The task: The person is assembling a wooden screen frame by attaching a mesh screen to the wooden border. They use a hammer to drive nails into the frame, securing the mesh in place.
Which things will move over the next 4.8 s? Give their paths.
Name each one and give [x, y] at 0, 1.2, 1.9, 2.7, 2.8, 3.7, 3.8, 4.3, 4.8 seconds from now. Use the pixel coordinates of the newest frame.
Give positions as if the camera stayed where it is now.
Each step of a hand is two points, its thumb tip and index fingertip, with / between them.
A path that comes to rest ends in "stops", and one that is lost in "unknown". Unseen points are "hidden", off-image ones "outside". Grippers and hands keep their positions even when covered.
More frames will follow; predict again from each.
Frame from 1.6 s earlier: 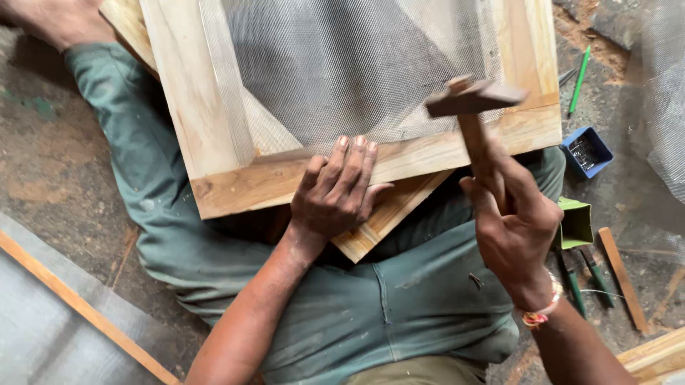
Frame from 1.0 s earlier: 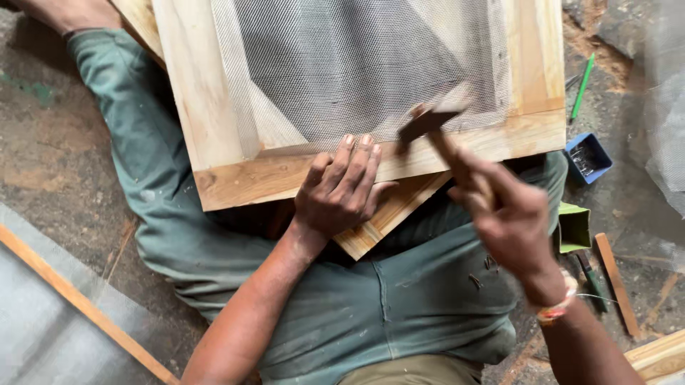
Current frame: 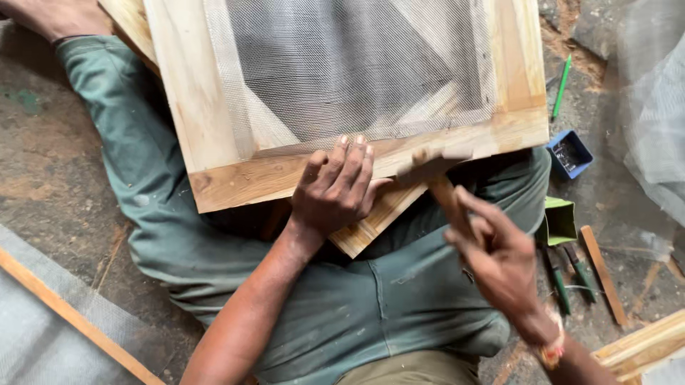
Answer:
wooden-handled hammer: [454, 212] [423, 277] [423, 277] [423, 277] [423, 277] [418, 273] stops
wooden frame with mesh screen: [348, 73] [349, 96] [369, 73] stops
small nail: hidden [483, 256] [438, 235] hidden hidden hidden hidden hidden hidden
left hand: [383, 176]/[368, 147] [372, 178]/[358, 142] [433, 234]/[432, 225] [367, 131]/[360, 128] [366, 131]/[357, 129] [355, 143]/[345, 140] [354, 141]/[344, 139] [377, 133]/[371, 131] [372, 131]/[361, 133]
right hand: [456, 231]/[460, 190] [482, 263]/[491, 261] [443, 239]/[457, 230] [418, 247]/[432, 224] [420, 248]/[433, 225] [400, 283]/[411, 254] [399, 282]/[410, 253] stops

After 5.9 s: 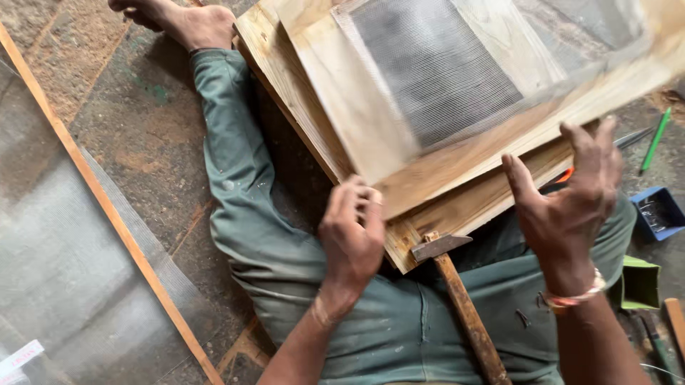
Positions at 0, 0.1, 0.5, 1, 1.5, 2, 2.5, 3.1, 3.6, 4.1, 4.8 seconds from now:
wooden-handled hammer: [460, 299] [460, 299] [460, 299] [460, 299] [460, 299] [460, 299] [460, 299] [460, 299] [455, 278] [492, 275] [406, 103]
small nail: hidden hidden hidden hidden hidden hidden [364, 60] [359, 59] [353, 64] [353, 67] [356, 73]
left hand: [371, 190]/[366, 190] [385, 197]/[381, 192] [365, 187]/[361, 183] [372, 158]/[366, 155] [354, 163]/[348, 162] [354, 79]/[351, 77] [361, 64]/[357, 59] [360, 62]/[349, 63] [356, 68]/[347, 67] [358, 68]/[349, 66] [357, 72]/[346, 72]
right hand: [495, 163]/[544, 131] [461, 165]/[492, 136] [423, 140]/[429, 131] [424, 165]/[426, 146] [400, 187]/[403, 159] [387, 196]/[390, 190] [391, 199]/[393, 191] [396, 201]/[396, 188] [441, 263]/[460, 240] [495, 310]/[503, 280] [433, 136]/[427, 98]

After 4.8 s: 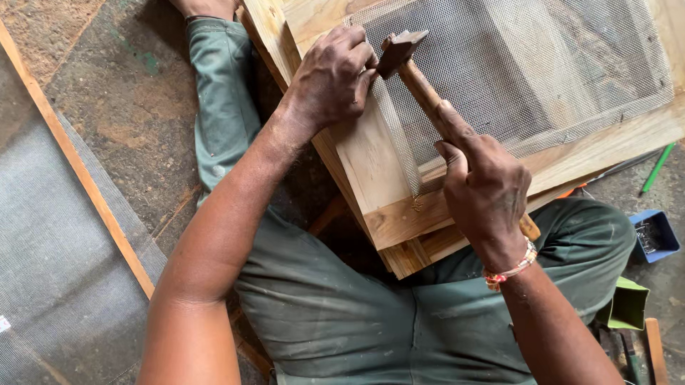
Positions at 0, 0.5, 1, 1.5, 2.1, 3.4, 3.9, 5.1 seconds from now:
wooden-handled hammer: [440, 113] [441, 110] [445, 106] [447, 100] [444, 104] [449, 95] [454, 91] [451, 121]
wooden frame with mesh screen: [503, 77] [503, 77] [503, 77] [503, 77] [503, 77] [513, 63] [516, 64] [518, 68]
left hand: [372, 69]/[361, 68] [372, 70]/[365, 66] [375, 76]/[371, 74] [372, 79]/[369, 81] [397, 101]/[345, 58] [406, 99]/[332, 42] [408, 100]/[333, 44] [364, 88]/[322, 49]
right hand: [445, 148]/[447, 108] [446, 148]/[445, 110] [454, 142]/[460, 101] [453, 143]/[459, 103] [452, 148]/[463, 99] [460, 131]/[461, 91] [459, 132]/[461, 95] [469, 156]/[462, 124]

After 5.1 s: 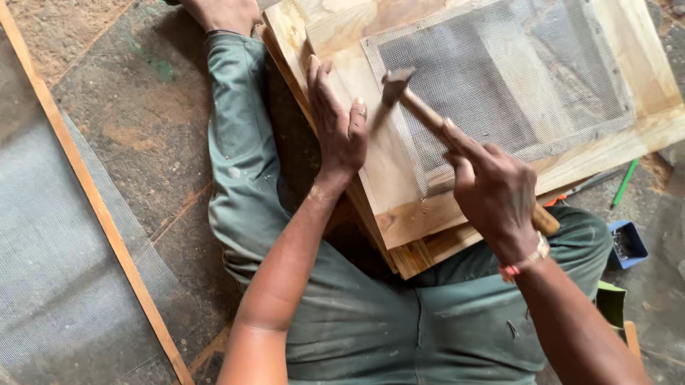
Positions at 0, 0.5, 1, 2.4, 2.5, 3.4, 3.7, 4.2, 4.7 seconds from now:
wooden-handled hammer: [441, 127] [437, 290] [448, 289] [448, 289] [448, 289] [448, 289] [448, 289] [448, 289] [441, 290]
wooden frame with mesh screen: [495, 86] [462, 120] [442, 134] [441, 135] [505, 126] stops
small nail: hidden hidden [527, 318] [542, 311] [546, 305] [414, 135] [413, 147] [411, 152] [408, 151]
left hand: [359, 97]/[321, 59] [346, 93]/[312, 64] [353, 92]/[324, 60] [349, 98]/[325, 66] [392, 141]/[384, 114] [408, 133]/[412, 132] [410, 142]/[406, 144] [410, 152]/[404, 150] [409, 150]/[397, 149]
right hand: [454, 161]/[449, 131] [433, 323]/[439, 288] [535, 331]/[539, 320] [547, 322]/[550, 309] [554, 312]/[555, 303] [451, 235]/[464, 214] [440, 215]/[454, 191] [440, 232]/[453, 210] [436, 315]/[454, 280]

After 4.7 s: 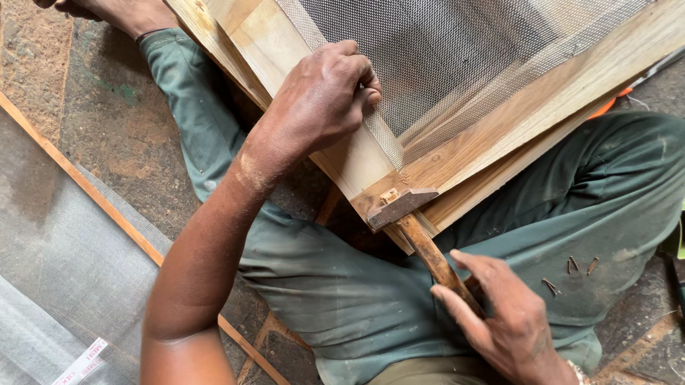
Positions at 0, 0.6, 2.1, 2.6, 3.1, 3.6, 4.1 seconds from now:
wooden-handled hammer: [439, 265] [448, 257] [441, 127] [427, 131] [456, 140] [456, 122] [461, 114]
wooden frame with mesh screen: [449, 59] [449, 59] [449, 59] [449, 59] [449, 59] [449, 59] outside
small nail: [375, 96] [372, 94] [373, 94] [365, 92] [391, 93] hidden hidden
left hand: [377, 93]/[361, 99] [371, 97]/[363, 94] [366, 98]/[361, 92] [356, 102]/[354, 94] [383, 96]/[379, 88] [404, 110]/[339, 61] [400, 107]/[321, 53]
right hand: [440, 290]/[459, 249] [460, 300]/[463, 271] [469, 184]/[476, 135] [469, 183]/[460, 144] [479, 192]/[485, 146] [485, 176]/[492, 131] [486, 166]/[488, 124]

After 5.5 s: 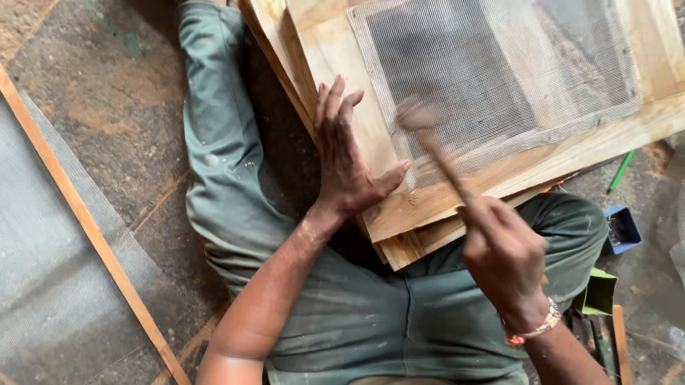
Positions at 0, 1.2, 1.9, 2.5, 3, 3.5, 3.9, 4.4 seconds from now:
wooden-handled hammer: [455, 180] [493, 298] stops
wooden frame with mesh screen: [487, 73] [492, 119] [483, 126] [480, 133] [493, 119] [472, 135] stops
bunch of small nails: hidden hidden hidden hidden [611, 315] [544, 316] stops
left hand: [409, 163]/[356, 96] [395, 134]/[365, 94] [395, 131]/[363, 93] [394, 141]/[367, 100] [392, 145]/[365, 105] [387, 145]/[359, 105] [383, 148]/[358, 104] [381, 149]/[356, 102]
right hand: [474, 209]/[477, 181] [626, 310]/[625, 293] [578, 283]/[595, 282] [605, 289]/[605, 304] [615, 319]/[623, 318] [558, 331]/[557, 323] [565, 331]/[563, 318] [597, 330]/[595, 321]

